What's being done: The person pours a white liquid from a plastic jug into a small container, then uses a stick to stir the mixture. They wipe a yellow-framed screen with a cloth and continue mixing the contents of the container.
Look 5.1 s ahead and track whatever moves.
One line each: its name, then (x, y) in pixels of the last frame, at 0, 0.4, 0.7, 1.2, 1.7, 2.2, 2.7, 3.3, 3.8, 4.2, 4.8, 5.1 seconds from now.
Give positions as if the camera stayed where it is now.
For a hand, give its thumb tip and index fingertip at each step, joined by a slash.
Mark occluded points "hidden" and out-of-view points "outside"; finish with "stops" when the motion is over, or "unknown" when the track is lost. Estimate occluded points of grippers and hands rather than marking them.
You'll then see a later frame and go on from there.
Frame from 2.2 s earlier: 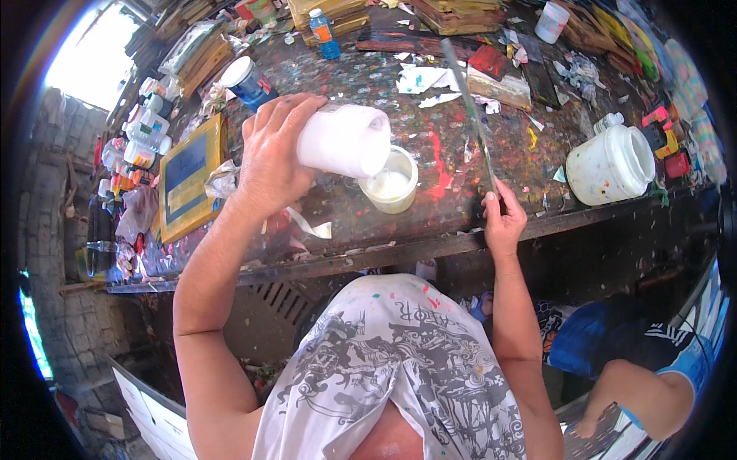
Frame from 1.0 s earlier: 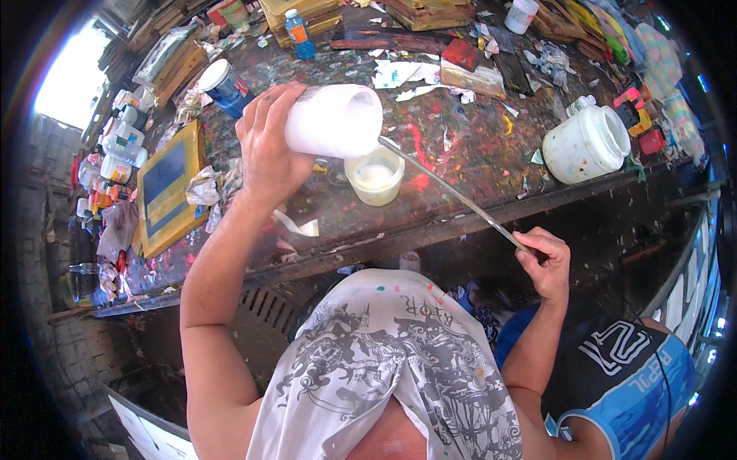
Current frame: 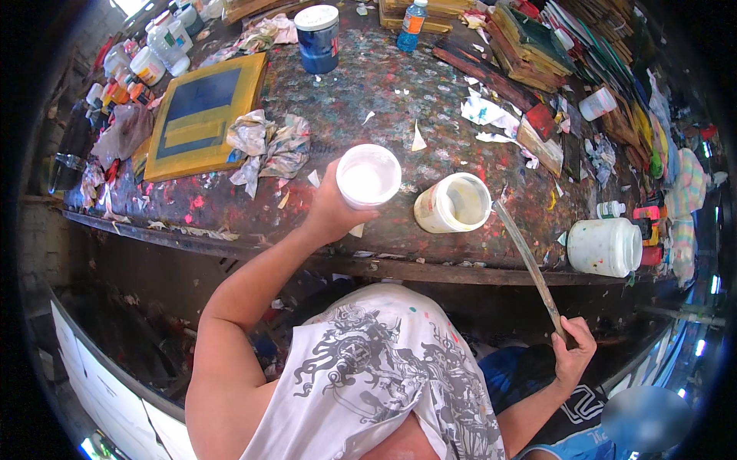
translucent white plastic jar: (366, 179) (371, 180) (365, 177) (367, 173) (367, 173) (367, 173) (392, 173) (456, 147) (467, 152) (474, 150) stops
long flat paint-stained stirring stick: (533, 268) (527, 279) (550, 270) (556, 237) (549, 230) (566, 219) (555, 213) (519, 248) (509, 246) (513, 240) stops
left hand: (375, 213)/(352, 156) (369, 212)/(349, 156) (367, 212)/(344, 160) (426, 250)/(410, 188) (452, 228)/(446, 169) (402, 241)/(396, 215) (391, 195)/(369, 141) (404, 121)/(454, 98) (415, 118)/(474, 107) (422, 120)/(479, 105) (420, 124)/(477, 108) (419, 125)/(473, 102)
right hand: (552, 337)/(561, 317) (550, 347)/(558, 325) (558, 349)/(566, 332) (562, 323)/(565, 311) (554, 309)/(553, 296) (561, 297)/(559, 283) (559, 289)/(559, 279) (542, 316)/(547, 306) (537, 312)/(543, 303) (539, 304)/(546, 294) stops

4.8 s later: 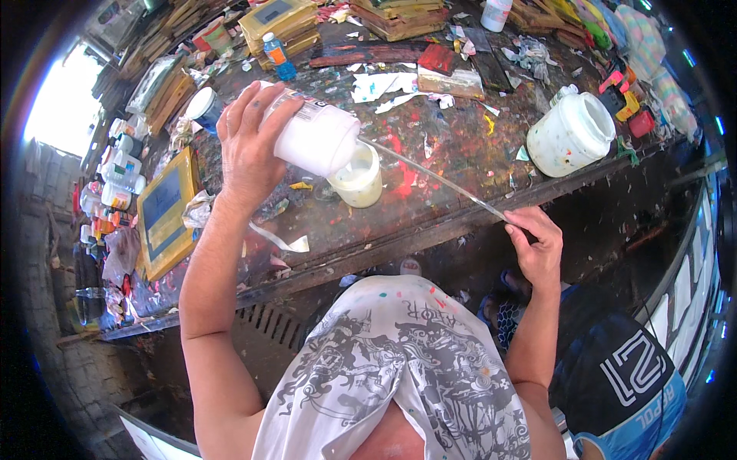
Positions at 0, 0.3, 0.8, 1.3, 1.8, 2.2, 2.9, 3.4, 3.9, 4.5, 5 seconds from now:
translucent white plastic jar: (314, 137) (317, 134) (311, 129) (272, 162) (271, 176) (271, 176) (271, 176) (293, 181) (283, 200) (285, 188) (285, 188)
yellowish plastic jar with orange label: (357, 176) (357, 176) (357, 176) (357, 176) (357, 176) (370, 186) (361, 154) stops
long flat paint-stained stirring stick: (438, 177) (439, 181) (430, 192) (451, 193) (482, 185) (467, 182) (475, 160) (466, 146) (471, 153) (479, 166) (463, 150)
left hand: (283, 140)/(300, 101) (283, 142)/(296, 99) (297, 146)/(283, 103) (302, 182)/(266, 158) (330, 235)/(297, 207) (384, 201)/(347, 158) (358, 226)/(330, 196) (311, 192)/(266, 166) (318, 215)/(273, 179) (312, 244)/(294, 226) (382, 202)/(329, 166)
right hand: (510, 228)/(508, 213) (509, 231)/(507, 217) (505, 240)/(503, 227) (524, 241)/(522, 229) (534, 249)/(536, 237) (521, 246)/(522, 230) (519, 231)/(519, 216) (509, 222)/(510, 204) (508, 236)/(509, 215) (501, 255)/(504, 238) (504, 213)/(502, 196)

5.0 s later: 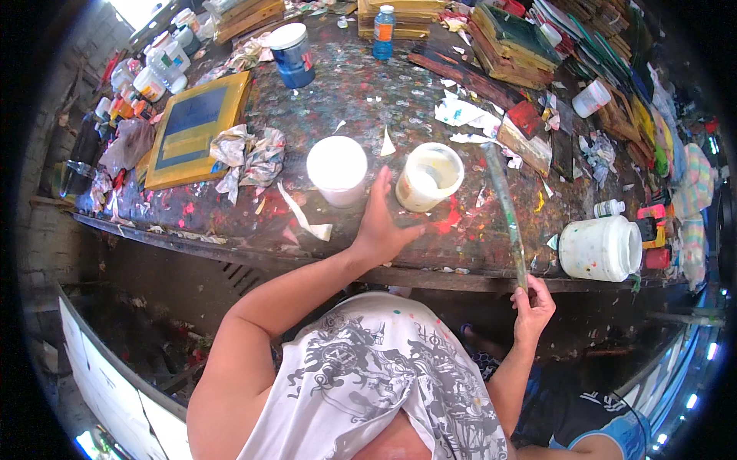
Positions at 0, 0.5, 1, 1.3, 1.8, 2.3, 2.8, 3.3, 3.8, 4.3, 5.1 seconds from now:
yellowish plastic jar with orange label: (428, 177) (420, 186) (304, 131) (301, 133) (292, 129) (291, 122) (298, 114) (295, 142) (293, 133) (290, 132) (303, 123)
long flat paint-stained stirring stick: (510, 216) (521, 184) (484, 174) (490, 174) (487, 174) (483, 181) (484, 179) (431, 190) (415, 189) (423, 211) (456, 209)
left hand: (419, 228)/(386, 169) (444, 206)/(400, 133) (270, 151)/(305, 93) (260, 143)/(313, 98) (249, 135)/(313, 98) (242, 127)/(317, 90) (246, 114)/(321, 82) (262, 158)/(286, 100) (269, 153)/(262, 97) (305, 144)/(259, 103) (320, 195)/(294, 154)
right hand: (516, 288)/(523, 273) (530, 256)/(535, 240) (506, 241)/(510, 227) (508, 240)/(514, 226) (508, 240)/(513, 226) (507, 240)/(512, 226) (506, 240)/(511, 227) (483, 242)/(484, 230) (478, 246)/(476, 234) (494, 262)/(489, 250) (527, 258)/(520, 244)

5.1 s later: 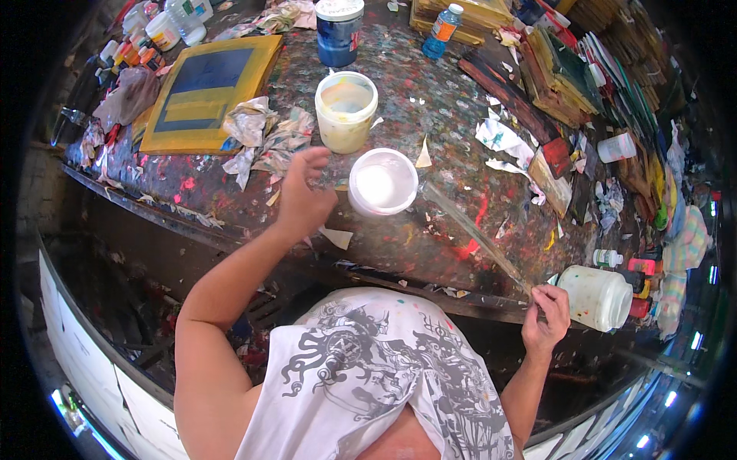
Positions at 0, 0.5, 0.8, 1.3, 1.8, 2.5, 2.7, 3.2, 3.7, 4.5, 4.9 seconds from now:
translucent white plastic jar: (382, 184) (404, 210) (399, 200) (426, 219) (465, 242) (523, 344) (545, 370) (596, 376) (624, 355) (641, 351) (650, 338)
long flat paint-stained stirring stick: (481, 239) (502, 214) (500, 209) (486, 247) (514, 303) (556, 375) (558, 378) (572, 404) (603, 394) (628, 366) (643, 360)
left hand: (343, 193)/(322, 143) (405, 224)/(391, 162) (412, 215)/(382, 159) (428, 253)/(406, 194) (455, 274)/(453, 218) (494, 353)/(524, 316) (517, 369)/(553, 344) (574, 374)/(600, 358) (611, 356)/(625, 340) (628, 350)/(642, 336) (637, 341)/(646, 325)
right hand: (535, 301)/(535, 289) (529, 279)/(535, 267) (517, 278)/(522, 265) (522, 296)/(527, 291) (523, 350)/(530, 347) (515, 396)/(520, 393) (522, 396)/(526, 394) (545, 420)/(548, 415) (582, 409)/(584, 405) (612, 381)/(613, 378) (627, 376)/(628, 372)

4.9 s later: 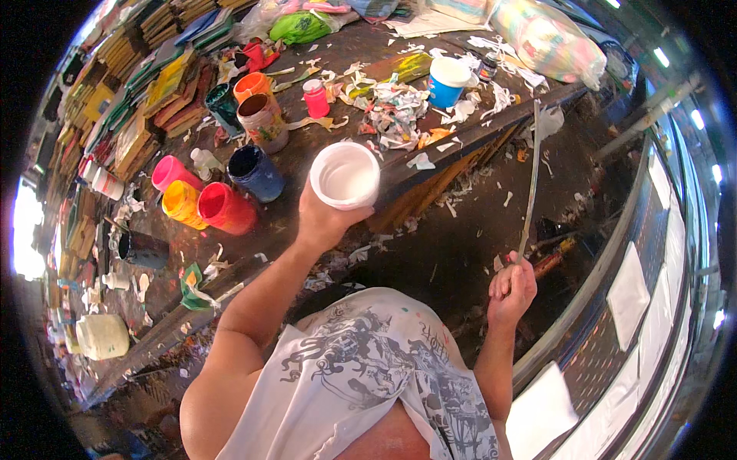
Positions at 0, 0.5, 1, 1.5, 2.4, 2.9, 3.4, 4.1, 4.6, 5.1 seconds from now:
translucent white plastic jar: (344, 177) (333, 140) (343, 115) stops
long flat paint-stained stirring stick: (533, 182) (520, 105) (493, 60) (465, 53) (459, 74) (455, 73) (503, 31) (493, 53) (499, 50) (491, 45)
blue tub with white rim: (446, 87) (446, 87) (446, 87) (452, 86) (451, 97) (443, 94) (447, 92) (450, 85) (461, 77) (435, 74)
round white plastic lid: (450, 71) (450, 71) (450, 71) (452, 72) (453, 83) (437, 60) (423, 116) (420, 107) stops
left hand: (370, 211)/(345, 161) (356, 165)/(325, 139) (348, 158)/(312, 150) (457, 96)/(451, 65) (457, 98)/(447, 73) (448, 73)/(426, 55) (424, 139)/(417, 94) (467, 98)/(432, 80) (464, 91)/(448, 57) (437, 90)/(422, 52)
right hand: (516, 266)/(511, 253) (529, 178)/(520, 169) (516, 109)/(501, 104) (486, 94)/(479, 90) (466, 99)/(458, 95) (471, 105)/(463, 102) (521, 71)/(512, 68) (531, 45)/(515, 41) (523, 46)/(509, 43) (517, 39)/(501, 35)

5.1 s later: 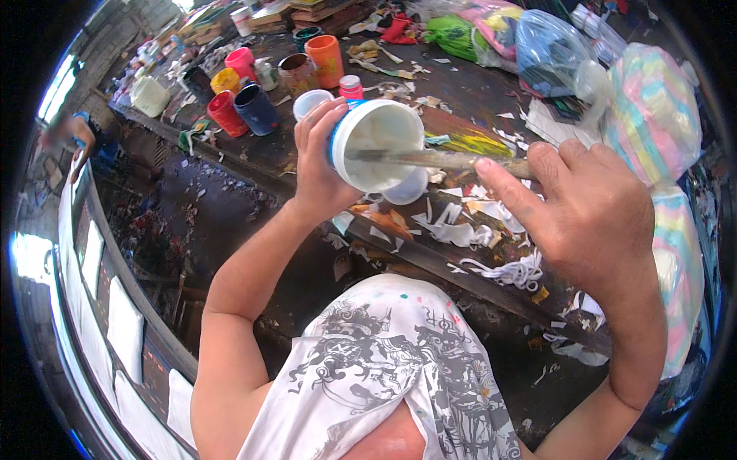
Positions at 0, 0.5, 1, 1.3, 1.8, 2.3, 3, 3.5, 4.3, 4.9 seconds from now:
long flat paint-stained stirring stick: (443, 160) (343, 119) (343, 109) (314, 75) (322, 96) (354, 111) (379, 116) (372, 114) (376, 100) (442, 127)
blue tub with white rim: (373, 145) (282, 101) (275, 83) (286, 77) (280, 70) (285, 70) (272, 71) (267, 76) (267, 79) (377, 102)
left hand: (384, 168)/(347, 106) (301, 121)/(250, 71) (292, 102)/(251, 59) (301, 97)/(262, 48) (296, 89)/(258, 46) (300, 92)/(259, 49) (285, 96)/(246, 58) (281, 100)/(240, 63) (279, 101)/(245, 62) (381, 146)/(365, 78)
right hand: (531, 199)/(489, 161) (413, 137)/(387, 110) (393, 140)/(378, 108) (377, 92)/(347, 69) (362, 119)/(350, 95) (393, 149)/(388, 127) (439, 141)/(420, 115) (434, 140)/(403, 114) (438, 137)/(413, 109) (523, 198)/(494, 158)

